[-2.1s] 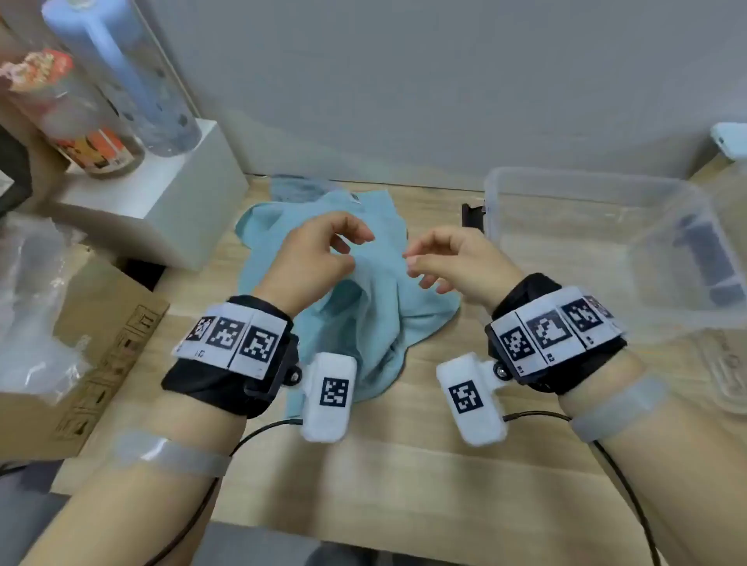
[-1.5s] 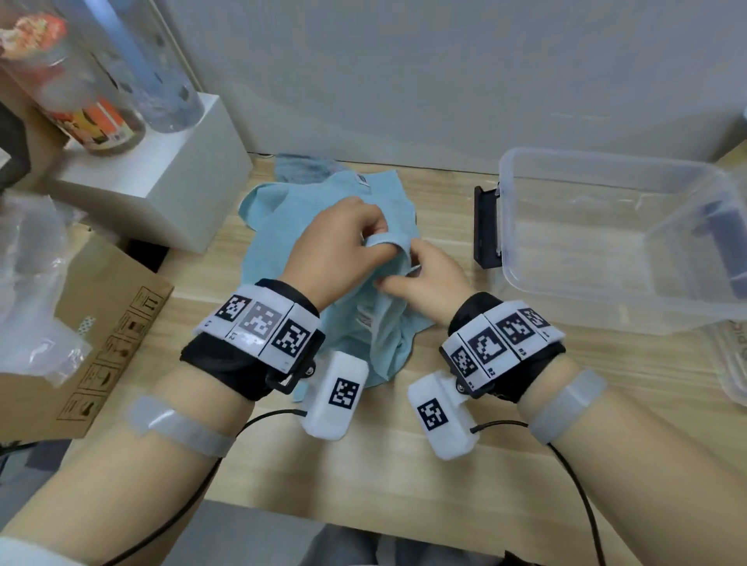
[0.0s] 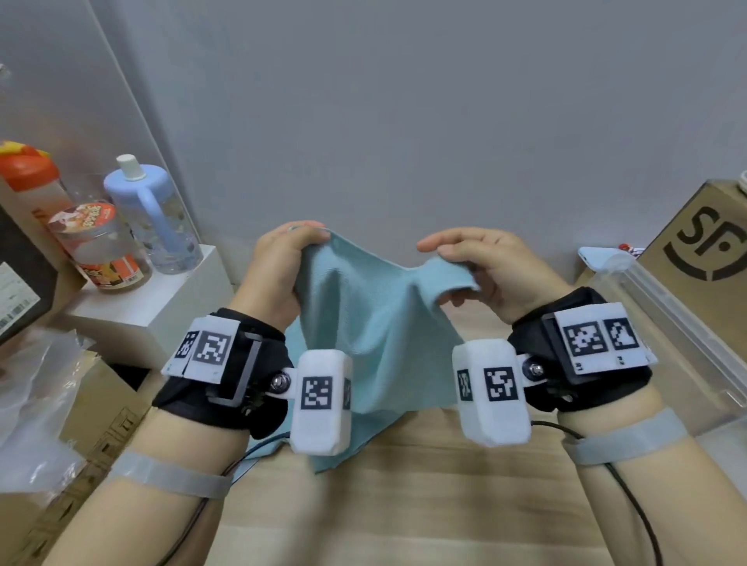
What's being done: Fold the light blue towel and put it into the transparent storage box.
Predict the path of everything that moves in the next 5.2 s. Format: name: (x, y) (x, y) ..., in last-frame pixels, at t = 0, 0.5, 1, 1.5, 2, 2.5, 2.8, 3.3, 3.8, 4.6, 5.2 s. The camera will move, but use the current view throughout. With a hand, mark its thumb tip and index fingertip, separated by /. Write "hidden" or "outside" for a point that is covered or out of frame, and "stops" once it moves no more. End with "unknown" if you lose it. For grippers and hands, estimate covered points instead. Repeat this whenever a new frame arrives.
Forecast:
light blue towel: (376, 333) (393, 320) (406, 353) (371, 311) (356, 309) (305, 309) (286, 312) (290, 348) (405, 385) (423, 503) (433, 486)
left hand: (330, 233)/(330, 227) (375, 209)/(388, 217) (393, 223)/(410, 246) (318, 199)/(327, 214) (283, 186)/(299, 194) (252, 194)/(267, 201) (234, 195)/(246, 204) (268, 330)/(275, 339) (299, 450)/(317, 447) (339, 544)/(307, 546) (322, 542)/(316, 537)
right hand: (433, 259)/(418, 249) (388, 234)/(412, 254) (380, 234)/(426, 274) (403, 270)/(445, 287) (386, 259)/(440, 257) (363, 287)/(358, 278) (329, 285)/(304, 277) (324, 250)/(319, 256) (479, 305)/(470, 303) (513, 512)/(534, 498) (526, 488)/(530, 494)

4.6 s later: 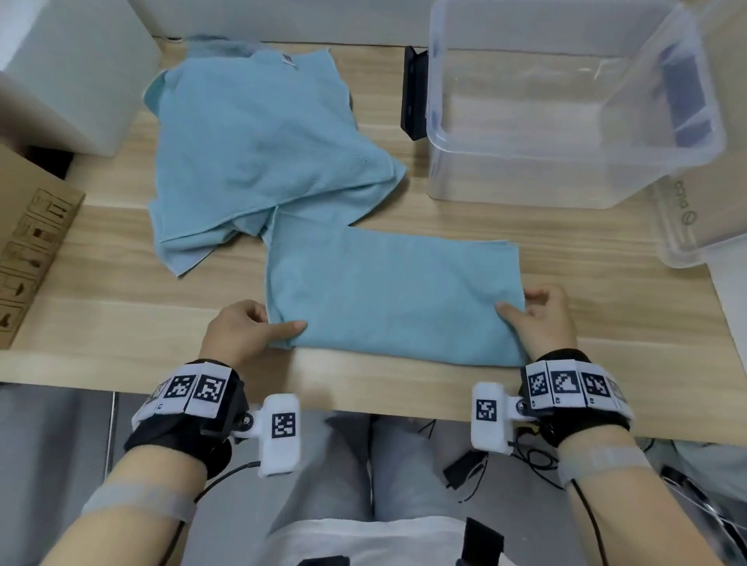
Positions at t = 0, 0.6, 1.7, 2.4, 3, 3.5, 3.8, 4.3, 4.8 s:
light blue towel: (394, 292) (407, 276) (425, 277) (458, 274) (463, 267) (464, 279) (458, 282) (491, 281) (490, 282)
left hand: (302, 324)/(268, 325) (286, 322)/(276, 318) (334, 281)/(333, 274) (374, 288)/(362, 289) (414, 297)/(426, 279) (425, 286)/(427, 281) (425, 294)/(427, 280) (468, 307)/(484, 286) (487, 304)/(493, 292)
right hand: (496, 303)/(523, 291) (516, 281)/(520, 287) (388, 281)/(388, 268) (428, 296)/(418, 273) (417, 264)/(416, 256) (459, 287)/(458, 263) (449, 292)/(458, 271) (481, 281)/(485, 269) (480, 292)/(491, 280)

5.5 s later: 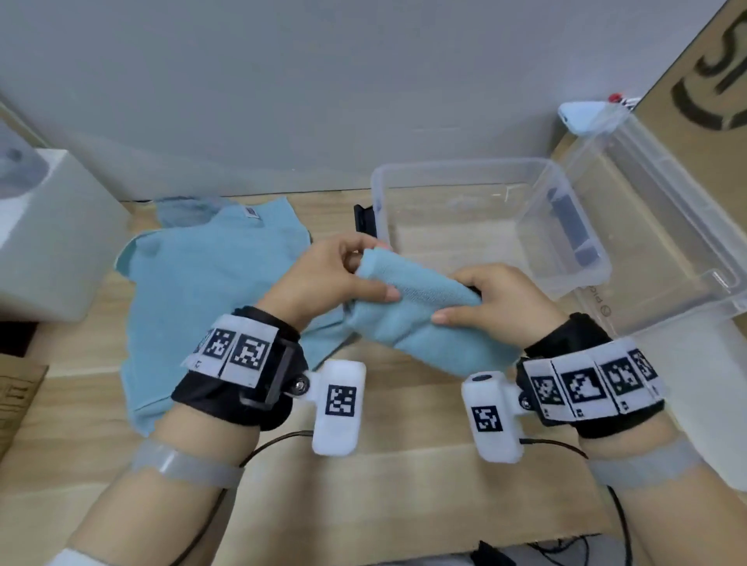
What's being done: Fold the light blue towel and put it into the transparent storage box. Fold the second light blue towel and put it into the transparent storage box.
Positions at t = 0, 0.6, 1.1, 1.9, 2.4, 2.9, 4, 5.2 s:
light blue towel: (426, 315) (454, 233) (434, 239) (418, 256) stops
light blue towel: (204, 292) (204, 292) (204, 292) (204, 292) (204, 292) (204, 292) (220, 248) (285, 286)
left hand: (403, 297)/(399, 258) (432, 160)/(431, 151) (382, 230)/(360, 210) (372, 232)/(354, 205) (248, 302)/(254, 278) (233, 349)/(248, 317) (213, 197)/(206, 148) (79, 181)/(49, 184)
right hand: (427, 316)/(432, 304) (454, 205)/(442, 191) (440, 221)/(430, 218) (413, 217)/(427, 202) (310, 248)/(300, 232) (322, 299)/(343, 291) (239, 206)/(261, 204) (443, 122)/(476, 107)

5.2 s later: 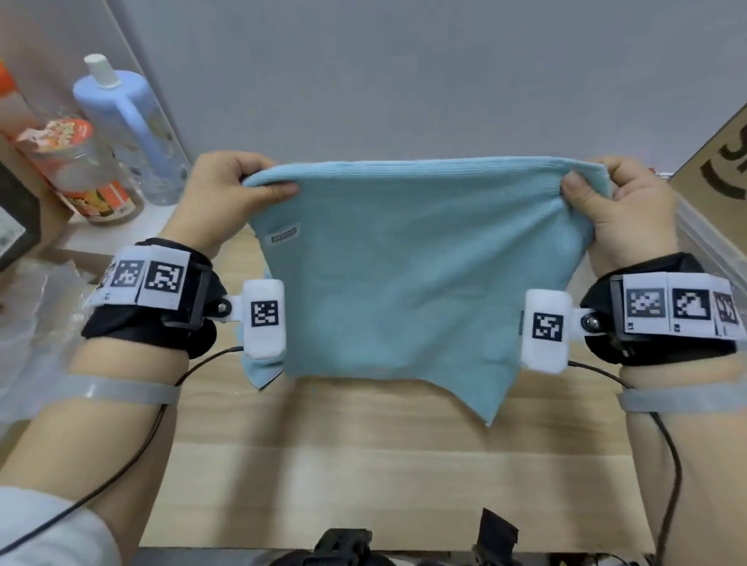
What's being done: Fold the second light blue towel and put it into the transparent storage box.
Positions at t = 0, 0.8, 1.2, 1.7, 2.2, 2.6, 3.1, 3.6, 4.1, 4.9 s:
light blue towel: (414, 274) (437, 314) (413, 375) (403, 415) (401, 419) (405, 419) (437, 417) (414, 395) (371, 365) (373, 353)
left hand: (298, 188)/(292, 186) (255, 219)/(241, 215) (310, 271)/(290, 269) (290, 423)/(300, 410) (291, 461)/(309, 452) (320, 455)/(314, 467) (333, 404)/(324, 386) (331, 432)/(324, 420) (364, 460)/(361, 446) (328, 435)/(336, 404)
right hand: (577, 164)/(582, 160) (646, 223)/(630, 216) (536, 279)/(565, 280) (515, 428)/(514, 417) (514, 475)/(504, 467) (498, 467)/(505, 469) (529, 425)/(546, 397) (499, 374)/(482, 358) (418, 338)/(413, 313) (432, 416)/(425, 416)

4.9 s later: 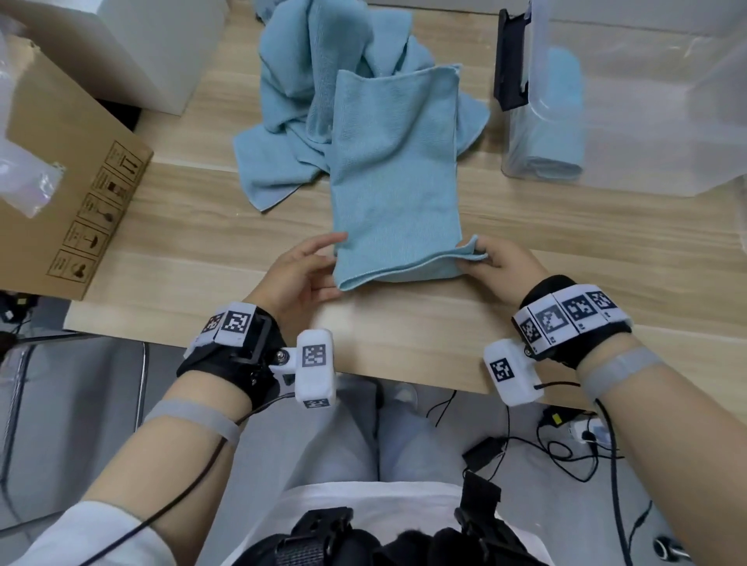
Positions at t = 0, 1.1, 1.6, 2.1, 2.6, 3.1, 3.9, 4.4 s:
light blue towel: (397, 181) (401, 194) (402, 194) (404, 209) (404, 222) (402, 220) (412, 242) (406, 237)
left hand: (334, 267)/(345, 235) (350, 273)/(330, 272) (328, 267)/(356, 261) (343, 263)/(351, 252) (353, 243)/(348, 251) (329, 250)/(363, 248) (351, 240)/(344, 256) (364, 219)/(349, 220)
right hand: (458, 261)/(449, 261) (445, 253)/(463, 263) (486, 272)/(443, 256) (472, 267)/(452, 258) (454, 257)/(455, 240) (456, 271)/(448, 249) (470, 247)/(462, 231) (455, 236)/(475, 254)

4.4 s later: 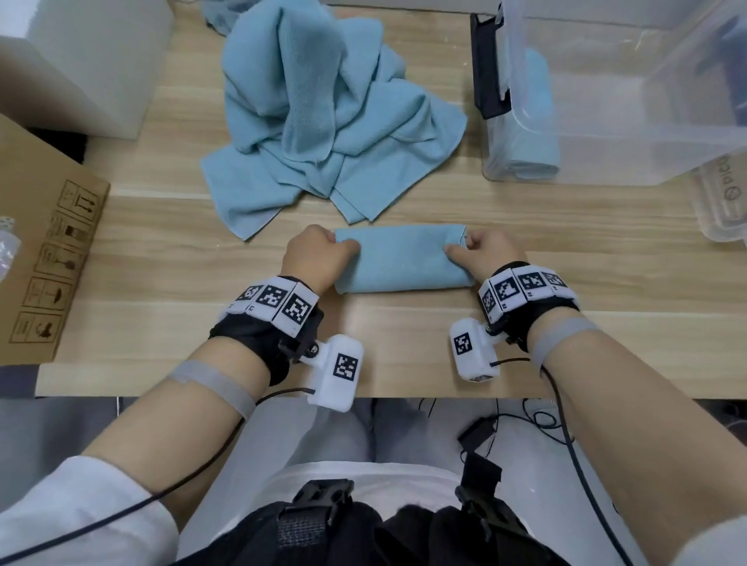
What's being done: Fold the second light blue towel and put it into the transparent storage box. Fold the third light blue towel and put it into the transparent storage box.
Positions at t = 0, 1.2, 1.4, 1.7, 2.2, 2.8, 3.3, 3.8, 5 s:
light blue towel: (403, 258) outside outside (553, 64) (532, 90) (532, 84) stops
light blue towel: (324, 111) (324, 111) (324, 111) (324, 111) (324, 111) (324, 111) (324, 111) (280, 35) hidden
left hand: (356, 241)/(339, 243) outside (522, 8)/outside (509, 67)/(486, 49) (512, 67)/(487, 48) (502, 66)/(486, 37) outside (275, 40)/(324, 29) outside
right hand: (446, 248)/(466, 263) outside outside (566, 72)/(543, 76) (544, 91)/(554, 100) (552, 5)/outside (378, 21)/outside (311, 48)/(325, 46) outside

